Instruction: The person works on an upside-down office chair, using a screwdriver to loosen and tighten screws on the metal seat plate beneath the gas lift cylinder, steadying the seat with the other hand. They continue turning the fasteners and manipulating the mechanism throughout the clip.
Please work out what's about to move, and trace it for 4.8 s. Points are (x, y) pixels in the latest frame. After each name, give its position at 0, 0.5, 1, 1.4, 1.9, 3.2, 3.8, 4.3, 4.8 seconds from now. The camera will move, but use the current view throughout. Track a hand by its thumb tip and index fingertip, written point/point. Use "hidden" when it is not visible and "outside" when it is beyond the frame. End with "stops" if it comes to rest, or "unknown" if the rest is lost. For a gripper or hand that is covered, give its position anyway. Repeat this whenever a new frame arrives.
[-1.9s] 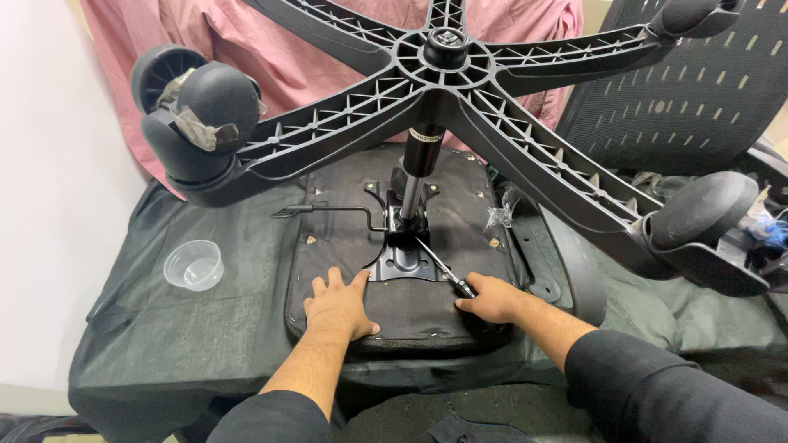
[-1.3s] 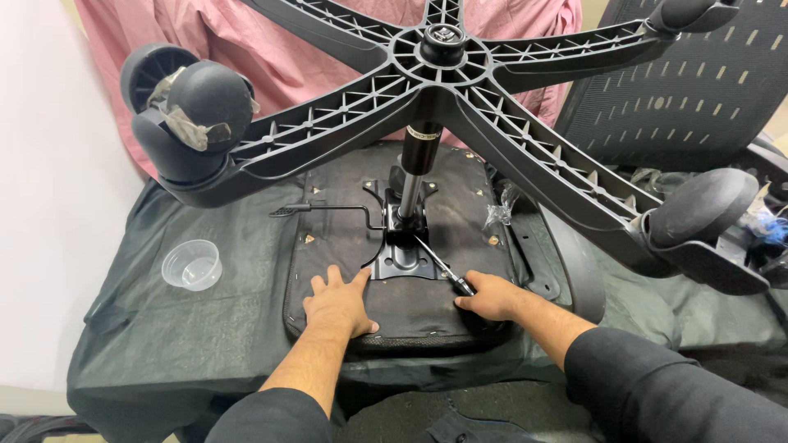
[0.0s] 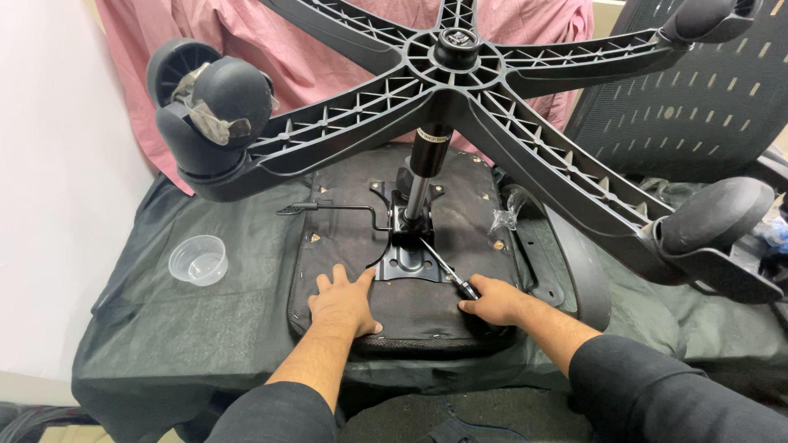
black-handled screwdriver: (461, 283) (460, 282) (458, 281) (442, 284) (434, 291) (429, 249) (408, 225) (398, 225) (394, 224)
left hand: (377, 333)/(371, 270) (378, 332)/(371, 271) (390, 329)/(371, 270) (394, 319)/(383, 264) (362, 297)/(365, 252) (366, 285)/(367, 274) (354, 296)/(369, 265) stops
right hand: (461, 306)/(473, 296) (462, 305)/(474, 296) (462, 303)/(471, 294) (445, 303)/(447, 298) (448, 310)/(443, 302) (439, 246)/(448, 235) (414, 215)/(423, 200) (402, 211)/(411, 198) (396, 218)/(402, 201)

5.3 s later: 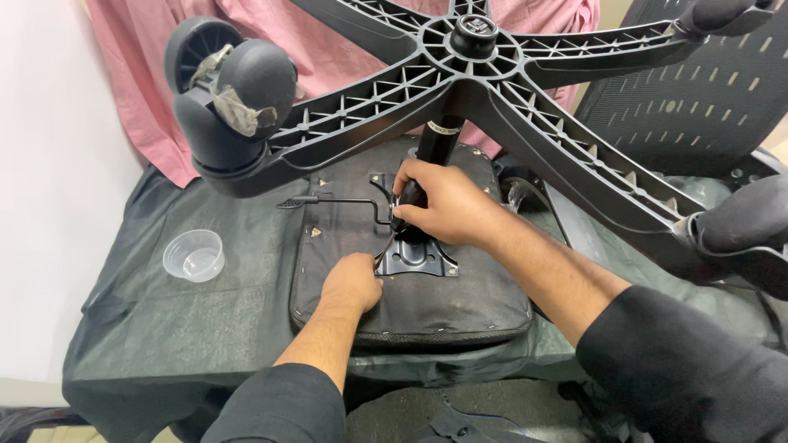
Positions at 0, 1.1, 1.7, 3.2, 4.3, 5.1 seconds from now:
black-handled screwdriver: (400, 223) (388, 221) (380, 223) (379, 226) (364, 224) (363, 214)
left hand: (378, 284)/(371, 273) (371, 273)/(368, 269) (374, 272)/(370, 268) (377, 267)/(370, 267) (371, 274)/(367, 271) (368, 277)/(369, 275)
right hand: (398, 213)/(402, 192) (379, 212)/(387, 201) (371, 210)/(379, 202) (371, 206)/(379, 189) (358, 208)/(361, 192) (356, 214)/(355, 194)

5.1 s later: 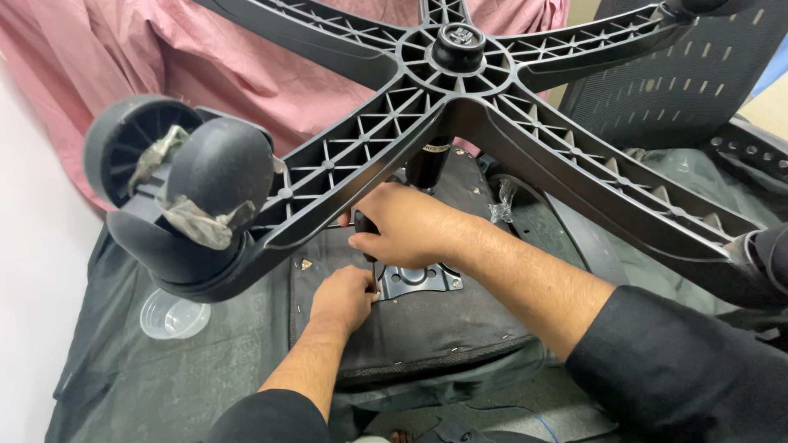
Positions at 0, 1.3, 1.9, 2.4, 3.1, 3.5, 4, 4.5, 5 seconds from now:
black-handled screwdriver: (367, 242) (378, 250) (380, 246) (374, 236) (383, 236) (379, 231) (368, 234) (381, 233) (373, 232)
right hand: (359, 244)/(354, 222) (357, 239)/(370, 224) (366, 239)/(364, 218) (366, 232)/(363, 218) (368, 231)/(365, 216) (357, 219)/(360, 178) (344, 223)/(340, 195) (358, 230)/(358, 215) (361, 229)/(358, 214)

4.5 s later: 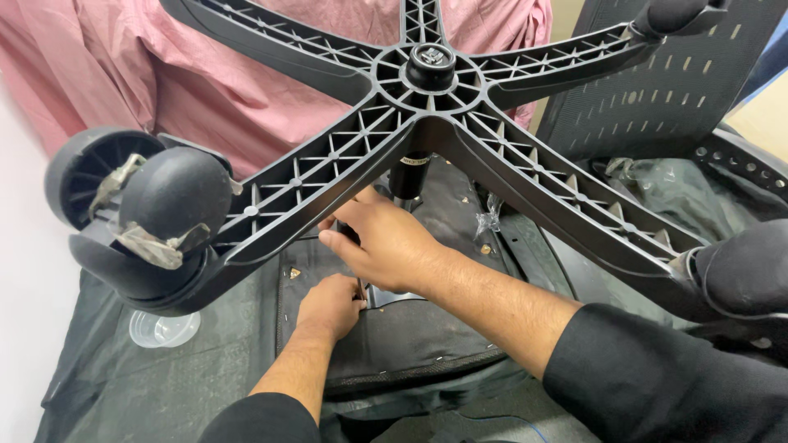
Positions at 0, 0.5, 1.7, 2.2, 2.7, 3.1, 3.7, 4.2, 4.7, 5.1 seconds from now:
black-handled screwdriver: (353, 244) (346, 242) (346, 242) (347, 245) (329, 241) (330, 241) (331, 236) (330, 244) (333, 243) (336, 241)
right hand: (329, 240)/(332, 225) (333, 239)/(332, 224) (324, 247)/(319, 219) (330, 233)/(326, 204) (322, 240)/(317, 228) (300, 244)/(299, 218) (318, 232)/(321, 218) (316, 247)/(316, 232) stops

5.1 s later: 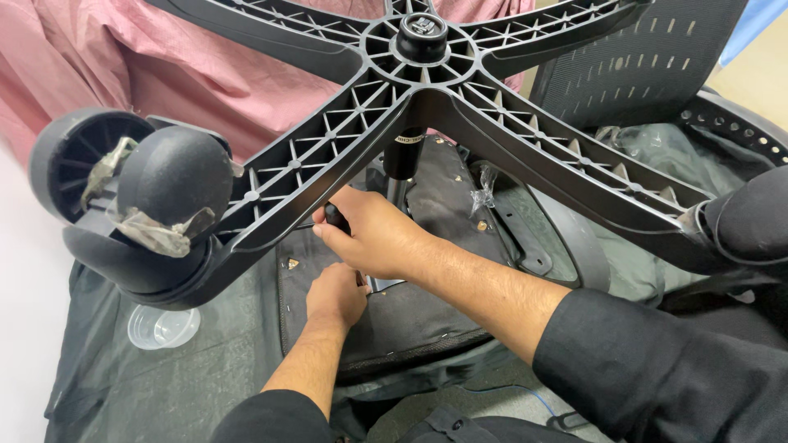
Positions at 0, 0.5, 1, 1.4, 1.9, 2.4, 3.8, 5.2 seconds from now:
black-handled screwdriver: (340, 226) (331, 230) (340, 228) (341, 227) (342, 225) (345, 226) (352, 235) (361, 251)
right hand: (317, 228)/(322, 215) (310, 239)/(314, 226) (316, 234)/(319, 219) (310, 231)/(327, 224) (315, 225)/(314, 213) (319, 228)/(323, 220) (325, 218)/(322, 205) (348, 235)/(340, 223)

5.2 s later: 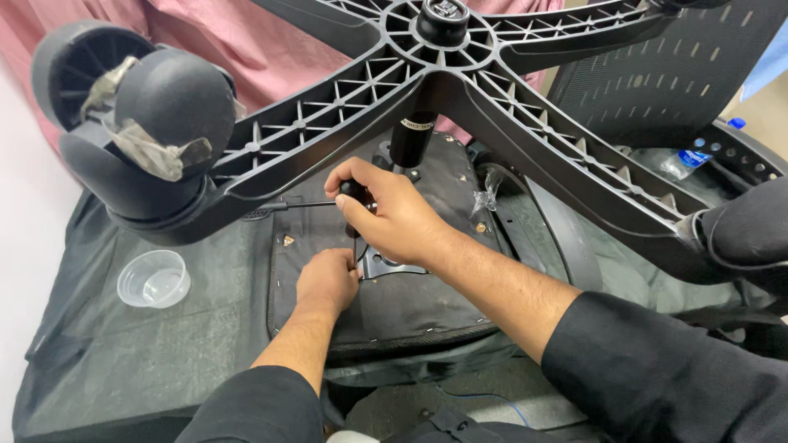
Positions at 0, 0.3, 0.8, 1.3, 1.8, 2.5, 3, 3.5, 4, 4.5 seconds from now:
black-handled screwdriver: (352, 221) (356, 214) (336, 211) (338, 209) (341, 211) (345, 207) (349, 211) (357, 208) stops
right hand: (341, 204)/(334, 192) (337, 205)/(345, 191) (315, 213)/(316, 206) (307, 205)/(324, 212) (309, 211)/(321, 213) (311, 205)/(324, 209) (312, 206)/(334, 203) (322, 207)/(344, 204) stops

